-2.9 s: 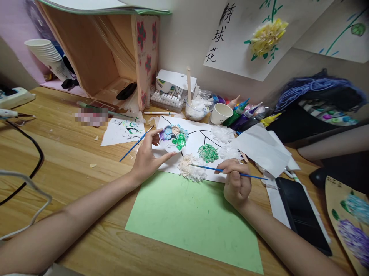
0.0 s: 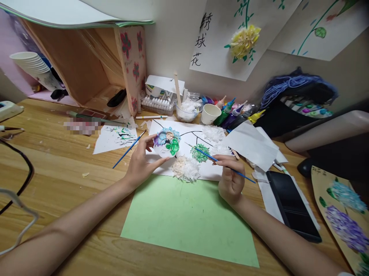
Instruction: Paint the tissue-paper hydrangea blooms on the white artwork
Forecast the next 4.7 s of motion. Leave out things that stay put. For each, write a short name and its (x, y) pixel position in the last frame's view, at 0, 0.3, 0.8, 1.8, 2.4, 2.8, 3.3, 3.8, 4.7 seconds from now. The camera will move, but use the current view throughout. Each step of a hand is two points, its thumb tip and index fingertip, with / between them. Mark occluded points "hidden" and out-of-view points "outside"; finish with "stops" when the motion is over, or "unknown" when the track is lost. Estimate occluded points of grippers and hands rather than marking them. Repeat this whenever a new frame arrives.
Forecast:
blue paintbrush: (221, 163) (210, 161) (225, 165) (220, 167) (220, 166) (220, 166) (219, 165) (210, 164) (223, 170)
right hand: (225, 168)/(217, 164) (213, 167)/(204, 160) (228, 168)/(218, 165) (224, 167)/(213, 167) (224, 168)/(213, 169) (225, 167)/(213, 169) (223, 170)/(214, 166) (216, 169)/(205, 163) (228, 171)/(219, 174)

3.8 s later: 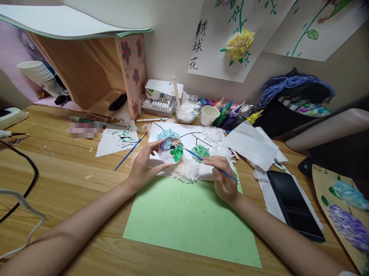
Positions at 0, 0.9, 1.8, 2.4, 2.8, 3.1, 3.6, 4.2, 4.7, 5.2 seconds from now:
blue paintbrush: (209, 164) (223, 170) (222, 170) (210, 163) (212, 164) (225, 177) stops
right hand: (215, 170)/(205, 163) (228, 171)/(219, 174) (228, 171)/(219, 173) (218, 171)/(208, 164) (220, 172)/(209, 165) (229, 178)/(220, 179) (226, 176)/(217, 179) (229, 178)/(220, 181) (230, 177)/(220, 181) (231, 175)/(221, 180)

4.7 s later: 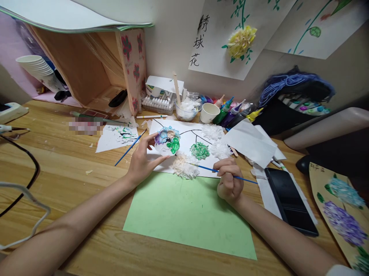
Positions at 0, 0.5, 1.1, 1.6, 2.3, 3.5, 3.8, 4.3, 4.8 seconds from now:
blue paintbrush: (223, 172) (222, 173) (228, 171) (224, 173) (207, 165) (214, 166) (211, 165) (221, 164) (217, 163)
small paint palette with green, blue and purple paint: (167, 143) (167, 143) (167, 144) (167, 144) (172, 148) (173, 150) (173, 151) (171, 147) (167, 142)
left hand: (168, 156)/(158, 134) (169, 156)/(158, 134) (168, 157)/(158, 134) (169, 157)/(159, 134) (170, 160)/(165, 137) (172, 163)/(166, 138) (172, 162)/(167, 138) (170, 158)/(163, 136) (169, 154)/(159, 133)
right hand: (228, 173)/(219, 177) (229, 171)/(220, 176) (233, 170)/(223, 175) (230, 172)/(219, 173) (212, 170)/(201, 163) (218, 172)/(208, 165) (216, 170)/(206, 164) (224, 166)/(215, 165) (223, 160)/(222, 163)

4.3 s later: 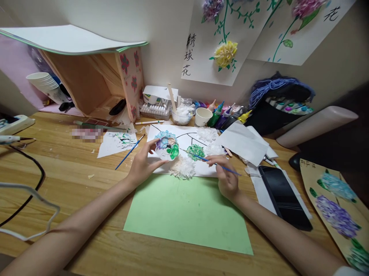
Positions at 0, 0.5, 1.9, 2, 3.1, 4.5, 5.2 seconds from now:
blue paintbrush: (213, 163) (210, 163) (211, 164) (216, 163) (209, 155) (203, 160) (214, 168)
right hand: (217, 165)/(208, 165) (216, 160)/(215, 163) (218, 161)/(217, 164) (219, 161)/(217, 164) (215, 160)/(206, 154) (210, 168)/(199, 159) (219, 166)/(214, 171)

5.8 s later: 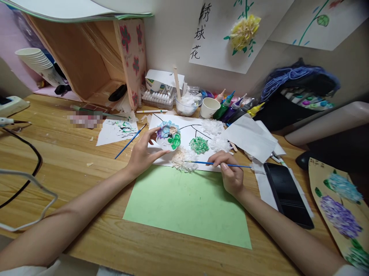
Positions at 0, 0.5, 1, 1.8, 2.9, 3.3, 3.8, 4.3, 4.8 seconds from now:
blue paintbrush: (217, 164) (217, 164) (214, 157) (227, 149) (216, 174) (216, 173) (216, 169) (221, 168) (211, 159)
small paint palette with green, blue and purple paint: (168, 139) (168, 139) (168, 140) (159, 129) (145, 124) (147, 125) (148, 125) (152, 127) (169, 142)
left hand: (169, 151)/(161, 128) (169, 151)/(161, 128) (169, 152)/(162, 128) (160, 140)/(149, 122) (149, 131)/(134, 121) (151, 132)/(136, 121) (152, 134)/(136, 121) (156, 136)/(141, 121) (169, 154)/(162, 129)
right hand: (222, 163)/(215, 168) (222, 164)/(213, 168) (219, 160)/(208, 158) (229, 153)/(221, 148) (213, 174)/(205, 173) (213, 174)/(205, 174) (216, 171)/(207, 171) (219, 170)/(211, 170) (215, 167)/(204, 156)

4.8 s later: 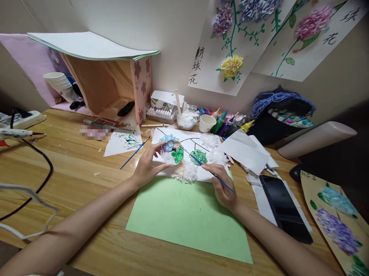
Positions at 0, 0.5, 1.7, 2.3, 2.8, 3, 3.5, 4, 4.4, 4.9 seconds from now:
blue paintbrush: (209, 170) (206, 171) (218, 175) (218, 175) (218, 176) (220, 174) (210, 170) (223, 177) stops
small paint palette with green, blue and purple paint: (172, 153) (174, 156) (167, 146) (168, 146) (168, 147) (169, 148) (174, 156) (172, 153) stops
left hand: (172, 164)/(166, 142) (174, 168)/(169, 145) (168, 157)/(158, 137) (168, 157)/(159, 138) (169, 158)/(160, 138) (170, 161)/(162, 140) (174, 169)/(169, 145) (173, 165)/(167, 143) (172, 163)/(165, 141) (172, 162)/(165, 141)
right hand: (213, 177)/(203, 167) (210, 177)/(200, 167) (222, 172)/(214, 176) (222, 173)/(213, 176) (222, 176)/(212, 177) (222, 176)/(212, 174) (212, 176)/(202, 167) (229, 179)/(217, 178) stops

